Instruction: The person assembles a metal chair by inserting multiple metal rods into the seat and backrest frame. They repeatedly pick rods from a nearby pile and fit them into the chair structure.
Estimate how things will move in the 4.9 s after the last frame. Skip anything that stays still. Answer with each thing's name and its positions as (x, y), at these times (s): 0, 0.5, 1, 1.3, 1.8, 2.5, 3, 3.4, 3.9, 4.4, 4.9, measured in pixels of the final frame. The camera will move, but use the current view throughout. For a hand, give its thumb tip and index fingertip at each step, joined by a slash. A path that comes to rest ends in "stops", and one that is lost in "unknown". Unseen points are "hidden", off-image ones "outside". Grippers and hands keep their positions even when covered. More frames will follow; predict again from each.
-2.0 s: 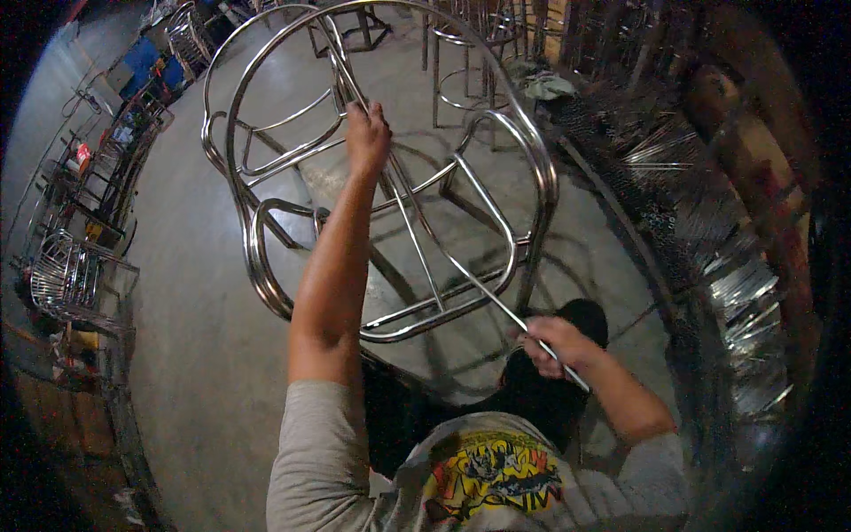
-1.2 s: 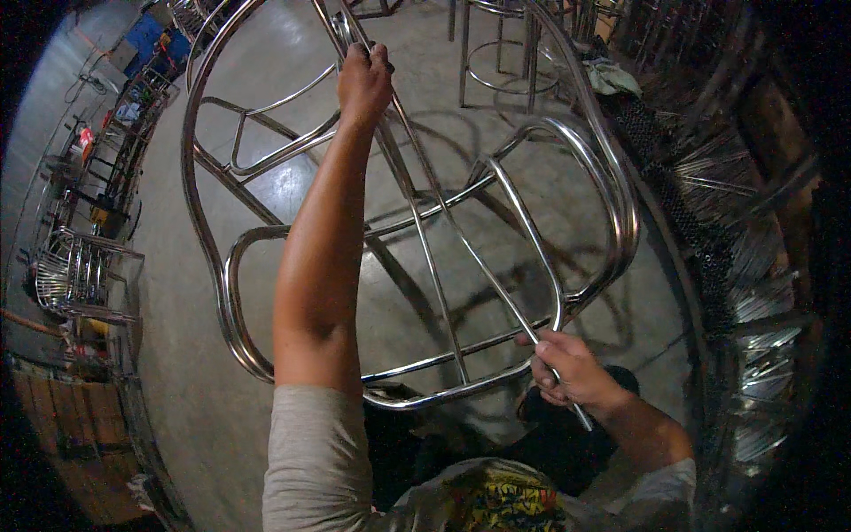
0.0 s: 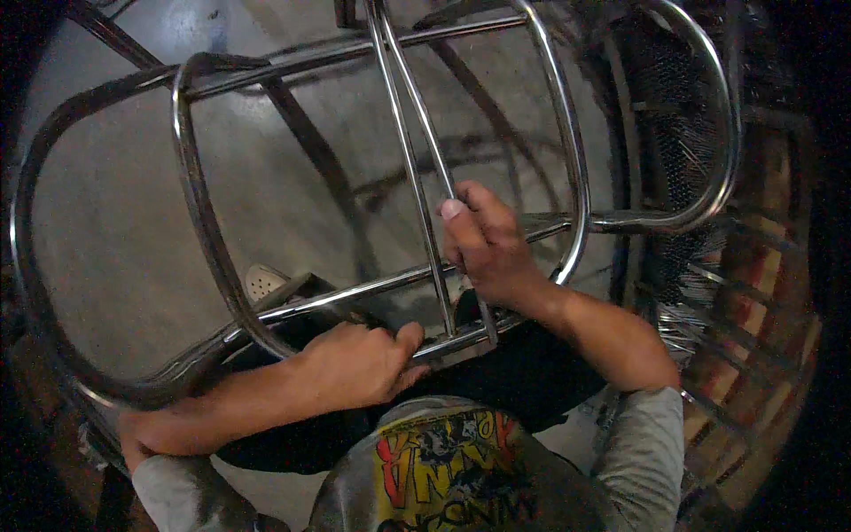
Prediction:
chrome tubular chair frame: (366, 51) (359, 49) (346, 53) (376, 48) (400, 37) (407, 42) (360, 52) (384, 40) (384, 40) (391, 29) (386, 37)
thin bent steel rod: (394, 45) (387, 42) (389, 37) (433, 38) (438, 30) (430, 39) (406, 39) (421, 33) (422, 40) stops
thin bent steel rod: hidden hidden hidden hidden hidden hidden hidden hidden hidden (530, 294) (500, 266)
left hand: (425, 370)/(396, 344) (418, 365)/(396, 338) (421, 364)/(400, 334) (420, 361)/(397, 330) (414, 347)/(392, 318) (419, 372)/(392, 350) (420, 361)/(394, 337) (429, 242)/(397, 192) (429, 184)/(407, 145) (342, 281)/(321, 274) (344, 278)/(325, 271)
right hand: (447, 205)/(448, 214) (428, 178)/(436, 195) (433, 187)/(443, 192) (453, 185)/(463, 195) (447, 184)/(457, 193) (454, 228)/(465, 223) (449, 230)/(463, 229) (445, 198)/(450, 196) (440, 179)/(435, 180) (534, 299)/(536, 298) (481, 311)/(480, 309)

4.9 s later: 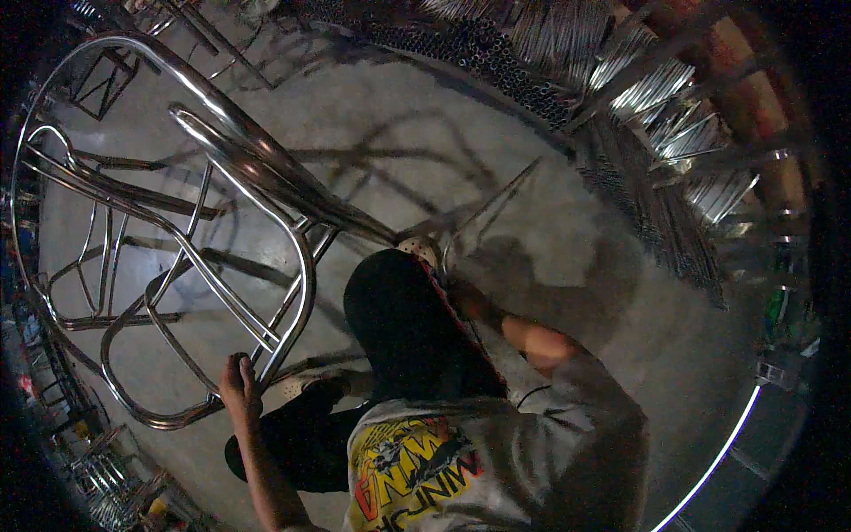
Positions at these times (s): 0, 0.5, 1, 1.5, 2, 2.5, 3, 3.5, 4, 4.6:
chrome tubular chair frame: (183, 246) (182, 252) (182, 252) (182, 252) (182, 252) (182, 252) (182, 252) (182, 252) (176, 251) (194, 231)
thin bent steel rod: (445, 250) (371, 329) (140, 275) (83, 338) (182, 310) (181, 286) (182, 279) (196, 248) (199, 224) (187, 242)
left hand: (243, 359)/(247, 361) (233, 438)/(209, 368) (49, 263)/(40, 243) unknown
right hand: (463, 296)/(466, 294) (426, 409)/(424, 387) (187, 410)/(204, 375) (183, 361)/(226, 381) (280, 382)/(292, 393) (268, 353)/(276, 368) (271, 353)/(283, 360) (260, 345)/(272, 346) (288, 345)/(275, 315) (230, 326)/(245, 288)

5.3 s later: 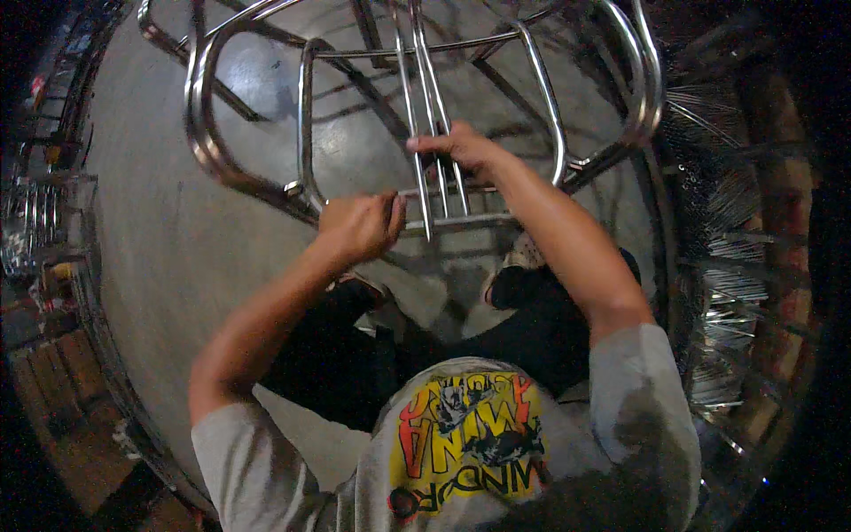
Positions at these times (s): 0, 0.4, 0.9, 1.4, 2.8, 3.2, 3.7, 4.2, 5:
chrome tubular chair frame: (415, 51) (398, 74) (392, 66) (387, 71) (388, 66) (396, 64) (379, 70) stops
thin bent steel rod: (400, 51) (386, 73) (374, 69) stops
left hand: (401, 202)/(386, 209) (425, 228)/(410, 241) (443, 241)/(445, 242) (438, 244)/(434, 250) (416, 276)/(394, 270) (401, 268)/(379, 266) (386, 287)/(372, 266) (391, 279)/(377, 260) (394, 262)/(379, 247)
right hand: (410, 146)/(421, 154) (406, 179)/(416, 173) (409, 181)/(413, 178) (387, 201)/(403, 185) (437, 225)/(433, 176) (607, 174)/(625, 140) (696, 122)/(703, 121) (662, 103)/(654, 84) (658, 100)/(654, 79)

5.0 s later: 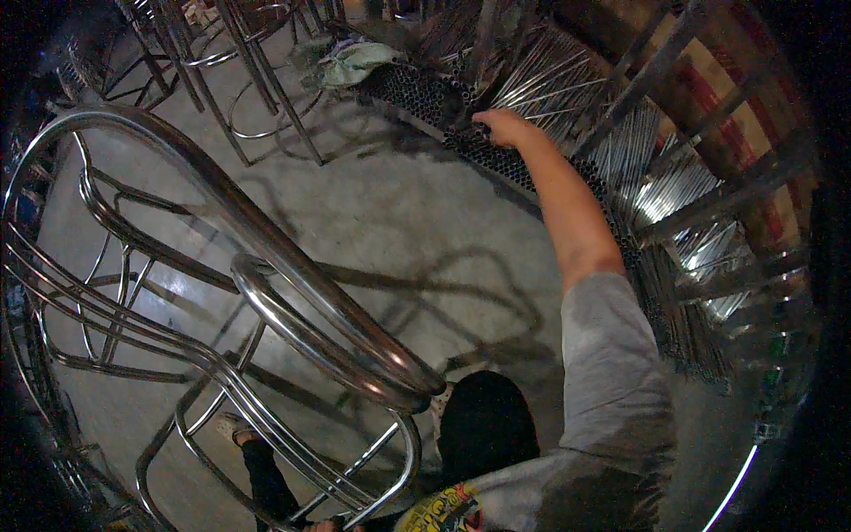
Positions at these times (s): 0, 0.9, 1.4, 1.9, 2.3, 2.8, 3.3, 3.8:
chrome tubular chair frame: (217, 370) (227, 391) (230, 414) (231, 398) (229, 396) (221, 455) stops
thin bent steel rod: hidden hidden (573, 310) (513, 405) (525, 432) hidden (256, 531) (279, 433)
left hand: (344, 501)/(327, 497) (351, 509)/(335, 510) (350, 505)/(337, 511) (346, 507)/(334, 510) (344, 509)/(332, 512) (331, 522)/(322, 502) (121, 429)/(131, 384) (206, 339)/(224, 338)

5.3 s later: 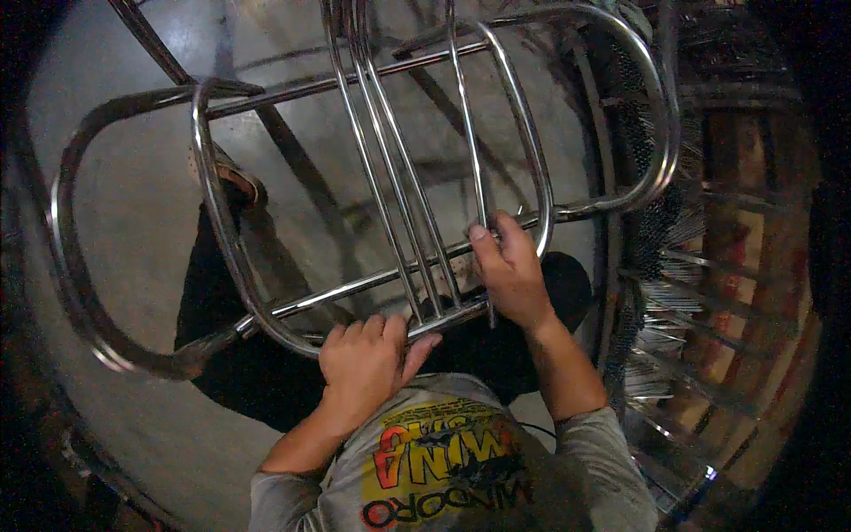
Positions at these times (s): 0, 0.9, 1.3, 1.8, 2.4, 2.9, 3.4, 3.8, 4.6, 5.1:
thin bent steel rod: (453, 53) (403, 61) (401, 65) (394, 63) (394, 64) (403, 58) (410, 63) stops
thin bent steel rod: (480, 303) (480, 303) (480, 303) (480, 303) (480, 303) (480, 303) (480, 303) (471, 308) (752, 402) (447, 203)
left hand: (431, 340)/(393, 340) (429, 347)/(393, 345) (437, 344)/(400, 344) (434, 345)/(399, 340) (436, 344)/(399, 341) (438, 341)/(399, 339) (393, 321)/(368, 326) (399, 320)/(368, 323) (660, 330)/(655, 261) outside
right hand: (476, 228)/(476, 232) (454, 217)/(453, 209) (458, 209)/(452, 206) (448, 195)/(448, 197) (445, 199)/(455, 185) (455, 230)/(465, 213) (515, 274)/(513, 277) (461, 312)/(462, 311) (743, 410)/(751, 395) (664, 229)/(653, 214)

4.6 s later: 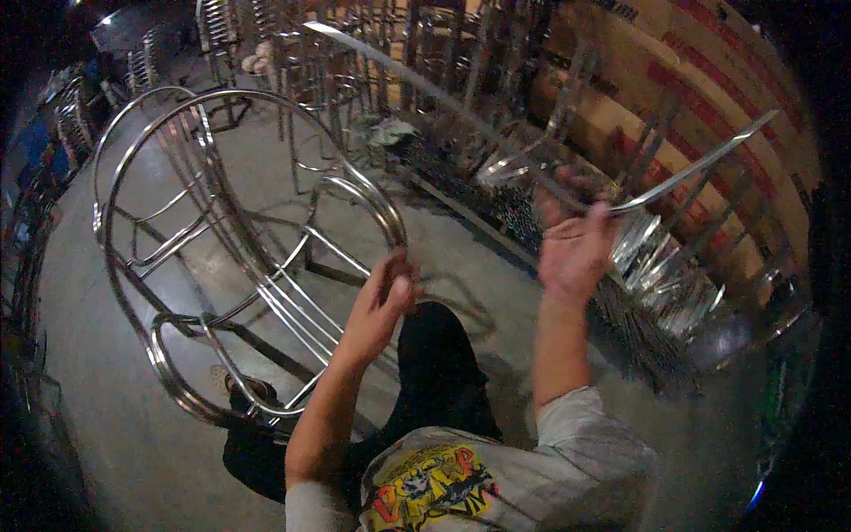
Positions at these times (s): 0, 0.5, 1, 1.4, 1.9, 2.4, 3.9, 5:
thin bent steel rod: (565, 196) (283, 304) (256, 336) (239, 313) (241, 293) (243, 306) (246, 291) (254, 290)
left hand: (396, 273)/(393, 253) (223, 244)/(240, 253) (219, 268)/(229, 274) (204, 243)/(215, 250) (210, 274)/(216, 278) (270, 317)/(279, 326) (284, 338)/(299, 352) (292, 335)/(297, 350)
right hand: (602, 206)/(594, 190) (437, 230)/(426, 231) (398, 369)/(386, 380) (353, 363)/(337, 363) (305, 386)/(300, 379) (304, 372)/(307, 374) (343, 406)/(343, 382) (341, 401)/(337, 374)

